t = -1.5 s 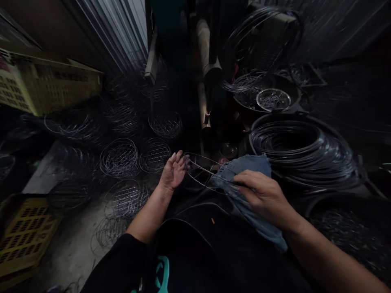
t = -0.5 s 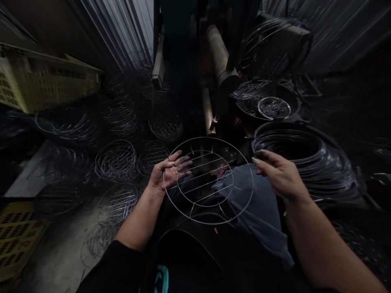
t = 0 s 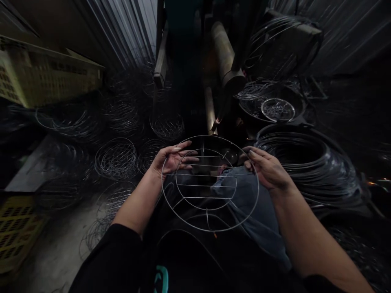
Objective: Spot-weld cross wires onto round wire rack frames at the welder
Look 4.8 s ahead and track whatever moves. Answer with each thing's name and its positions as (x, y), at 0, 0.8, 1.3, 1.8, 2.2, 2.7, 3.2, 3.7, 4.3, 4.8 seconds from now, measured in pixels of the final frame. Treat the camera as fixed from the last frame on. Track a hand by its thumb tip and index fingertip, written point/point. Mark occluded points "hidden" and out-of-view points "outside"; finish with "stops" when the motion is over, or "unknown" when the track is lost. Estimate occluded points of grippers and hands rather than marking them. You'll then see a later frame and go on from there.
round wire rack: (210, 182) (209, 184) (194, 169) (184, 149) (186, 150) (186, 150) (203, 140) (198, 143) stops
left hand: (180, 150)/(191, 143) (182, 150)/(194, 144) (161, 150)/(171, 142) (151, 143)/(156, 137) (149, 139)/(154, 126) (140, 128)/(148, 123) (160, 128)/(170, 127) (165, 136)/(169, 128) stops
right hand: (247, 153)/(244, 150) (232, 151)/(232, 149) (229, 157)/(229, 152) (224, 156)/(225, 145) (225, 145)/(224, 145) (221, 137)/(224, 138) (234, 120)/(238, 119) (226, 118)/(229, 116) (222, 114)/(224, 114) (220, 113)/(222, 113)

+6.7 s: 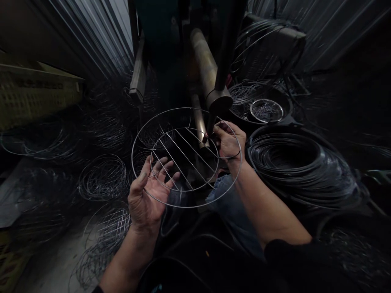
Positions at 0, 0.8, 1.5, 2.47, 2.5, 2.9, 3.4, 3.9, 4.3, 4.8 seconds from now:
round wire rack: (186, 158) (190, 165) (185, 157) (188, 162) (190, 164) (201, 169) (211, 172) (198, 175) (194, 171) (189, 165)
left hand: (142, 170)/(153, 157) (147, 174)/(158, 155) (145, 175)/(155, 158) (138, 151)/(169, 151) (140, 153)/(170, 152) (151, 155)/(173, 154) (185, 150)/(212, 159) (171, 162)/(199, 160) (165, 163)/(193, 157) (162, 161)/(188, 154)
right hand: (212, 126)/(216, 127) (227, 142)/(228, 140) (215, 128)/(215, 131) (233, 155)/(235, 152) (233, 153)/(235, 150) (241, 167)/(245, 156) (259, 169)/(264, 166) (233, 146)/(235, 146) (220, 136)/(224, 135) (214, 128)/(216, 129)

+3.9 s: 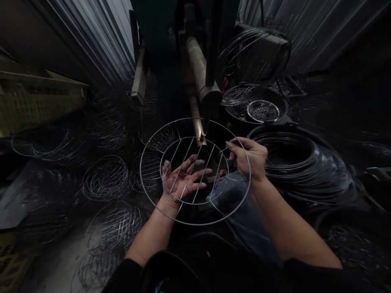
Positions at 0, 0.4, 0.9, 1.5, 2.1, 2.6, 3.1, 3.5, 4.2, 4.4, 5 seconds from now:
round wire rack: (195, 170) (191, 169) (189, 164) (189, 165) (182, 163) (180, 159) (180, 156) (179, 154) (181, 158) (179, 155) (179, 151)
left hand: (169, 158)/(196, 157) (163, 159)/(190, 154) (161, 157)/(185, 150) (162, 156)/(184, 145) (168, 167)/(185, 148) (167, 162)/(180, 142) (166, 160)/(179, 141) (163, 159)/(180, 143) (177, 176)/(182, 149) (177, 172)/(177, 145) (178, 166)/(176, 142)
right hand: (227, 142)/(228, 142) (214, 133)/(218, 133) (209, 126)/(211, 127) (211, 133)/(214, 130) (214, 137)/(217, 137) (211, 129)/(212, 132) (210, 126)/(209, 129) (217, 154)/(219, 148) (220, 144)/(221, 146) (216, 135)/(215, 138) (212, 129)/(212, 132)

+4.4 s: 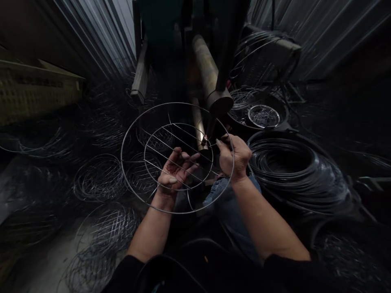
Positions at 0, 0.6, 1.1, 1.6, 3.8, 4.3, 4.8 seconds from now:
round wire rack: (178, 157) (178, 153) (179, 152) (182, 149) (99, 183) stops
round wire rack: hidden hidden hidden hidden outside (109, 232) (106, 230)
left hand: (178, 180)/(179, 150) (179, 173)/(178, 146) (180, 175)/(179, 147) (182, 176)/(181, 147) outside (88, 261)/(84, 260) (121, 189)/(118, 187)
right hand: (220, 140)/(218, 143) (215, 134)/(215, 137) (221, 168)/(224, 162) (221, 166)/(223, 165) unknown

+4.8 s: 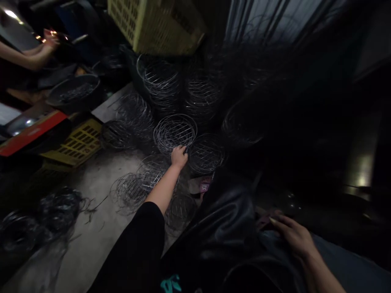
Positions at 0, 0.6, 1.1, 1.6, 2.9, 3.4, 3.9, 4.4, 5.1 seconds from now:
round wire rack: hidden hidden hidden hidden (248, 125) (258, 170) (380, 269) (290, 222) (329, 251)
small round wire grid: hidden hidden hidden hidden hidden (253, 160) (374, 274) outside outside
left hand: (189, 151)/(187, 147) (232, 143)/(230, 138) (242, 135)/(240, 130) (242, 133)/(240, 129) (245, 120)/(245, 121) (285, 173)/(284, 164) (311, 281)/(308, 257) (284, 239)/(273, 228) (279, 250)/(292, 253)
right hand: (269, 217)/(269, 219) (262, 212)/(262, 216) (260, 213)/(259, 215) (260, 212)/(257, 211) (262, 213)/(258, 215) (312, 203)/(286, 199) outside outside outside

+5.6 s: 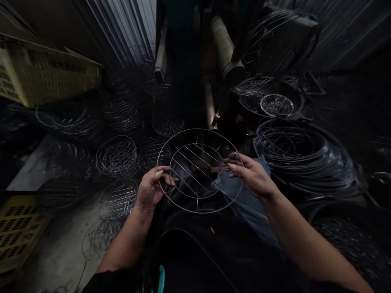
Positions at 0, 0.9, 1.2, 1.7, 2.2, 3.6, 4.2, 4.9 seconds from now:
round wire rack: (199, 171) (207, 166) (208, 167) (207, 167) (194, 154) (199, 170) (197, 151) (202, 142)
left hand: (163, 172)/(169, 169) (169, 146)/(172, 137) (169, 147)/(173, 137) (170, 145)/(173, 136) (157, 142)/(159, 133) (162, 144)/(168, 138) (163, 127)/(166, 121) (165, 122)/(168, 114)
right hand: (228, 163)/(227, 158) (262, 163)/(255, 161) (260, 161)/(255, 160) (255, 162)/(251, 159) (238, 138)/(234, 138) (247, 155)/(241, 158) (233, 131)/(230, 140) (233, 118)/(233, 122)

